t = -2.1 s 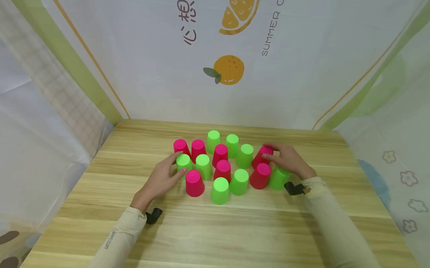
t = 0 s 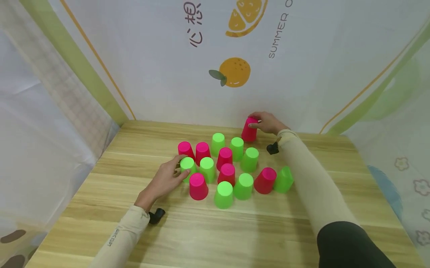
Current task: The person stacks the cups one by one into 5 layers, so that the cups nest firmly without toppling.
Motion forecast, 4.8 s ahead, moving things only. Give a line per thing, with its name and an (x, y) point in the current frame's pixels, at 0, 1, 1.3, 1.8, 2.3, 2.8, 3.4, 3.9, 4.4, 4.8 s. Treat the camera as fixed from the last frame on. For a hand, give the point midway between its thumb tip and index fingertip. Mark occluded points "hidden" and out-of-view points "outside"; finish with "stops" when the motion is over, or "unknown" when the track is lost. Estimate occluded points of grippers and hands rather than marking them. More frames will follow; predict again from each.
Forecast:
green plastic cup: (188, 168) (187, 166) (186, 166) (188, 158) (199, 142) (220, 126) (234, 121) (236, 128) stops
left hand: (186, 165) (184, 161) (183, 161) (185, 151) (196, 136) (216, 119) (232, 114) (234, 124) stops
right hand: (246, 122) (246, 126) (246, 124) (255, 118) (267, 136) (278, 158) (286, 173) stops

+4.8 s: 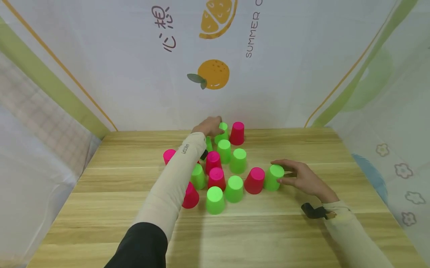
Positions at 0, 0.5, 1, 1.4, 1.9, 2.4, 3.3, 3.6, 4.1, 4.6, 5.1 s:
green plastic cup: (273, 177) (274, 176) (271, 163) (264, 153) (256, 136) (238, 124) (205, 120) (205, 127) (203, 129) stops
left hand: (219, 129) (214, 122) (203, 122) (192, 137) (184, 168) (181, 183) (182, 189) stops
right hand: (271, 173) (272, 170) (270, 157) (263, 146) (254, 128) (236, 117) (201, 114) (200, 122) (198, 128) stops

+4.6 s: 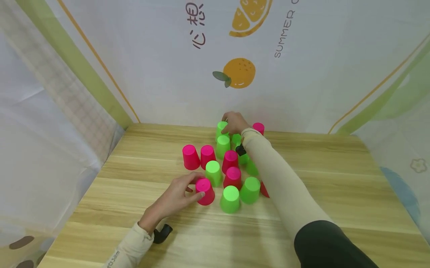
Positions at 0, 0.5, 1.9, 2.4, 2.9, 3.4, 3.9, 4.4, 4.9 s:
pink plastic cup: (205, 192) (205, 192) (196, 150) (202, 129) (206, 131) (209, 131) stops
pink plastic cup: (263, 191) (263, 191) (263, 191) (263, 191) (263, 191) (287, 183) (284, 183) (282, 184) (277, 180)
right hand: (219, 128) (219, 127) (248, 119) (265, 155) (275, 179) (274, 178) (271, 178) (271, 178) (271, 174)

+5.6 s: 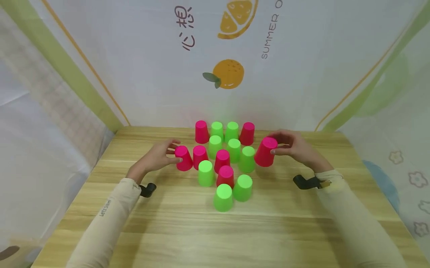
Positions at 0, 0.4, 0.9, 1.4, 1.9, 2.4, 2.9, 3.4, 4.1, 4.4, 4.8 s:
pink plastic cup: (266, 151) (265, 139) (263, 135) stops
pink plastic cup: (183, 158) (183, 158) (183, 159) (183, 158) (182, 154) (189, 136) (199, 119) (209, 115) stops
left hand: (178, 153) (179, 154) (179, 153) (178, 154) (177, 149) (184, 131) (194, 113) (204, 107) (204, 109) (197, 112) (190, 122)
right hand: (266, 146) (264, 132) (263, 127) (261, 128) (265, 127) (274, 124) (265, 151) (245, 177) (241, 183) (242, 183) (244, 178)

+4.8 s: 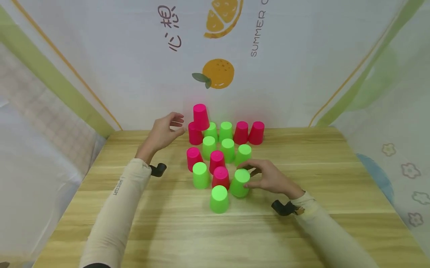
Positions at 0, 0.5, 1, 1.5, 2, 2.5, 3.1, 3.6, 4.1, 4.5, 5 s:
green plastic cup: (241, 183) (239, 164) (229, 137) (222, 121) (217, 118) (216, 117) (225, 118) stops
green plastic cup: (200, 175) (200, 175) (200, 175) (201, 175) (201, 175) (200, 176) (200, 172) (203, 158) (217, 132) (232, 113) (239, 113)
left hand: (181, 123) (193, 153) (197, 163) (199, 169) (199, 172) (199, 173) (198, 169) (200, 153) (215, 126) (230, 107) (237, 108)
right hand: (237, 178) (236, 159) (228, 130) (219, 113) (216, 110) (215, 110) (221, 106) (234, 114) (241, 143) (229, 178) (219, 195)

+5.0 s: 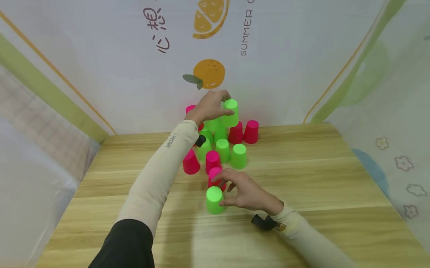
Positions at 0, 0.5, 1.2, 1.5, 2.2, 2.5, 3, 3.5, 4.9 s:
green plastic cup: (215, 200) (212, 203) (212, 203) (213, 203) (237, 179) (244, 153) (250, 118) (248, 116) (247, 114)
pink plastic cup: (216, 178) (216, 178) (216, 178) (216, 178) (216, 178) (216, 178) (216, 180) (216, 180) (200, 134)
left hand: (229, 108) (228, 110) (227, 109) (218, 103) (209, 149) (211, 168) (213, 174) (214, 176) (197, 127)
right hand: (212, 195) (209, 200) (208, 201) (208, 201) (234, 175) (243, 148) (249, 112) (247, 109) (239, 134)

